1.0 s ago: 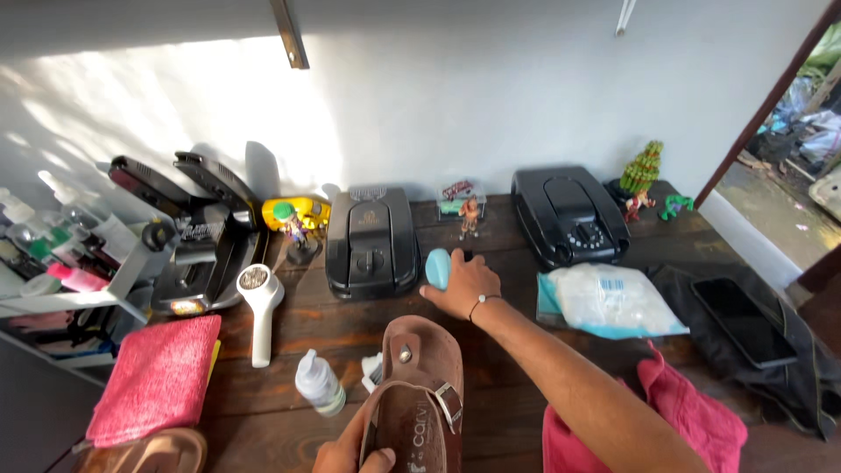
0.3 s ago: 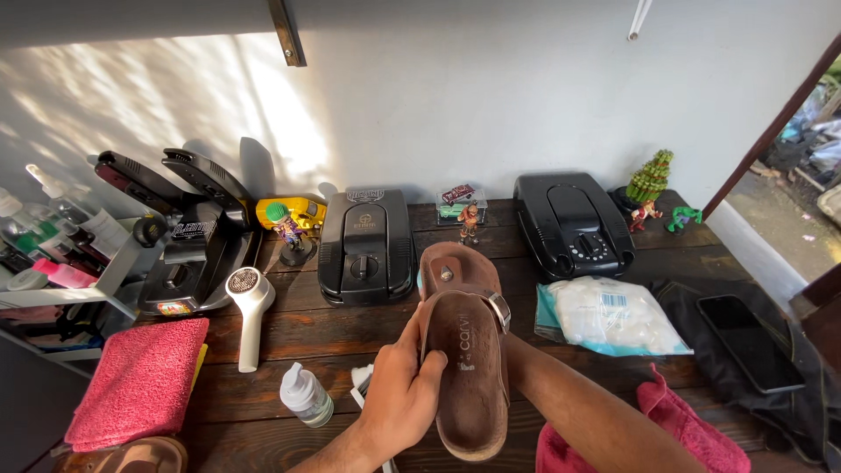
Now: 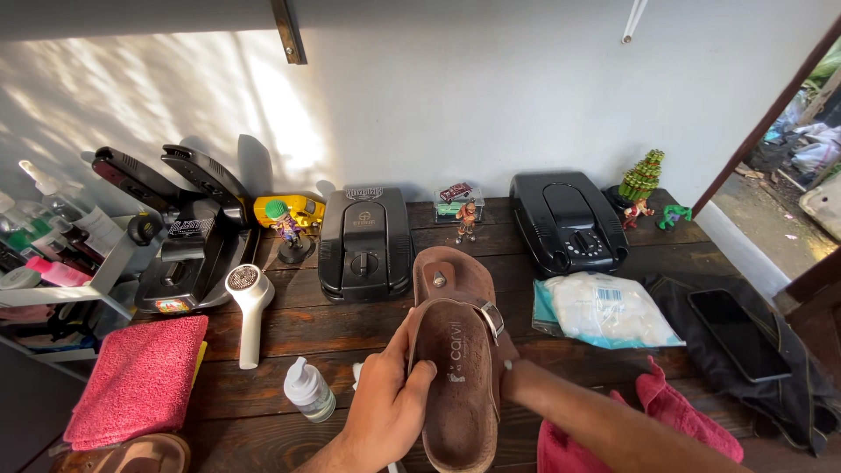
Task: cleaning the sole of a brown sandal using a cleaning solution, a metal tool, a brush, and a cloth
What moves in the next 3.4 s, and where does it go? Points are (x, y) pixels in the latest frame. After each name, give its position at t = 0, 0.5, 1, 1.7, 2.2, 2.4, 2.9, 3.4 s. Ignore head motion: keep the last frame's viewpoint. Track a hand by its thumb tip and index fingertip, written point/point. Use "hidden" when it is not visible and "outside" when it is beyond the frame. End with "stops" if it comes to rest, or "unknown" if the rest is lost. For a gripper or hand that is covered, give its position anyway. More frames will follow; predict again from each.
brown buckled thong sandal: (457, 357) (485, 335) (506, 315) (492, 344) stops
light blue scrub brush: (406, 361) (391, 401) (391, 401) (391, 401) (409, 401) (398, 402) (399, 409) (415, 402)
wooden brush with black bristles: hidden (431, 450) (431, 450) (431, 450) (431, 450) (414, 456) outside outside
left hand: (424, 365)/(436, 306) (463, 347)/(461, 307) (494, 330)/(473, 298) (456, 345)/(444, 321) (396, 417)/(411, 398) (383, 425)/(400, 415) (381, 433)/(411, 420) (400, 397)/(426, 392)
right hand: (507, 281)/(508, 275) (534, 325)/(530, 316) (521, 345)/(539, 328) (505, 383)/(522, 352) (438, 423)/(439, 407) (424, 433)/(441, 406) outside/(459, 433) outside/(484, 444)

